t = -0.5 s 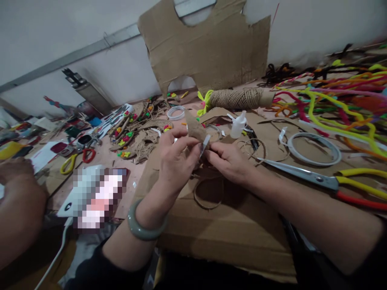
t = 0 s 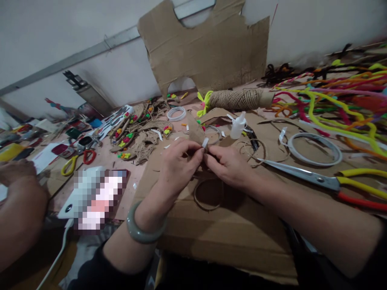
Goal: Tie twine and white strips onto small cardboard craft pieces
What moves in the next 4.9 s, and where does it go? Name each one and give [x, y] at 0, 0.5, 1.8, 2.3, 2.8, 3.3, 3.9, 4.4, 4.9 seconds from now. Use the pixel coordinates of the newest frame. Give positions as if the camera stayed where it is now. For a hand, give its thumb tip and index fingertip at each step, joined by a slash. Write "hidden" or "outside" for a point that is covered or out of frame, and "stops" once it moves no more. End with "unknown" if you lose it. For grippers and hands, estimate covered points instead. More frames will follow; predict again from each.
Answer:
small cardboard craft piece with white strip: [197, 137] [196, 137] [203, 136] [200, 137] [200, 138] [197, 138] [180, 135] [193, 139] [192, 138]
left hand: [201, 149]/[202, 154] [198, 149]/[201, 153] [199, 145]/[195, 136] [201, 146]/[199, 139] [198, 145]/[197, 149] [196, 143]/[193, 148] [186, 131]/[177, 135] [201, 140]/[191, 143] [198, 139]/[190, 141]
right hand: [204, 156]/[211, 165] [204, 156]/[209, 165] [209, 144]/[213, 157] [206, 150]/[211, 160] [204, 146]/[211, 156] [205, 139]/[214, 154] [209, 143]/[207, 150] [206, 145]/[212, 156] [206, 150]/[207, 157]

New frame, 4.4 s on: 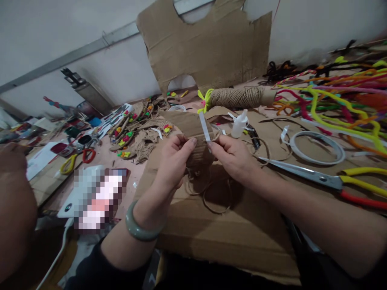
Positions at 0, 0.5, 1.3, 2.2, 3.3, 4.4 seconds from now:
length of brown twine: [213, 185] [213, 185] [213, 186] [215, 189] [215, 189] [213, 200]
left hand: [203, 138]/[192, 142] [199, 137]/[191, 140] [198, 135]/[188, 141] [204, 148]/[206, 149] [196, 145]/[198, 150] [209, 145]/[205, 144]
right hand: [207, 144]/[213, 154] [207, 149]/[209, 155] [207, 149]/[206, 155] [205, 151]/[204, 156] [207, 155]/[202, 157] [207, 146]/[204, 153]

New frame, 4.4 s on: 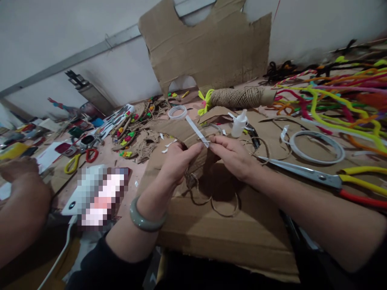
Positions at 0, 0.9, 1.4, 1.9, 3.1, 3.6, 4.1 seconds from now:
right hand: [207, 145]/[204, 152] [208, 147]/[206, 148] [208, 147]/[206, 148] [209, 147]/[209, 148] [208, 146]/[209, 148] [211, 143]/[208, 144] [210, 146]/[207, 148]

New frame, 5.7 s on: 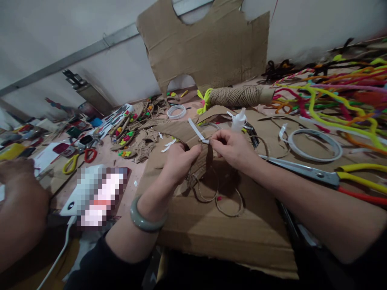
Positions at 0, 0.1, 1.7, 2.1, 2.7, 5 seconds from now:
small cardboard craft piece with white strip: [191, 143] [191, 143] [192, 145] [194, 143] [196, 144] [197, 162]
right hand: [210, 141]/[212, 146] [210, 141]/[213, 145] [206, 150]/[210, 153] [201, 147]/[210, 149] [201, 148]/[209, 144] [203, 141]/[210, 149]

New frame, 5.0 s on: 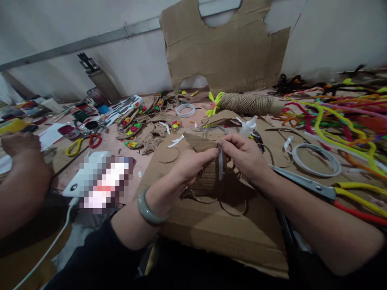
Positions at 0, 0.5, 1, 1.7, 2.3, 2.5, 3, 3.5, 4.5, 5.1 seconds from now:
small cardboard craft piece with white strip: [206, 161] [207, 162] [200, 150] [205, 153] [205, 153] [204, 153] [207, 154] [204, 152] stops
length of brown twine: [220, 201] [221, 200] [222, 193] [225, 180] [224, 180] [225, 180] [225, 181] [224, 181] [223, 183] [223, 192]
left hand: [218, 149]/[215, 145] [220, 150]/[219, 147] [217, 142]/[212, 147] [221, 150]/[217, 154] [220, 149]/[218, 154] [222, 150]/[220, 154] [222, 151]/[219, 157] [221, 150]/[216, 156] stops

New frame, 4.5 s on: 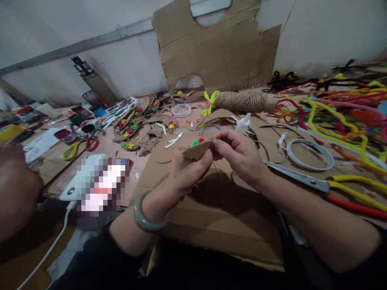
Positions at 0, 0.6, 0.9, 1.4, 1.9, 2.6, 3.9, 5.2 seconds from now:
length of brown twine: [218, 180] [218, 189] [217, 189] [217, 192] stops
left hand: [214, 147]/[209, 154] [214, 146]/[210, 154] [212, 145]/[212, 148] [214, 146]/[213, 143] [209, 143]/[210, 140] [211, 144]/[209, 143] unknown

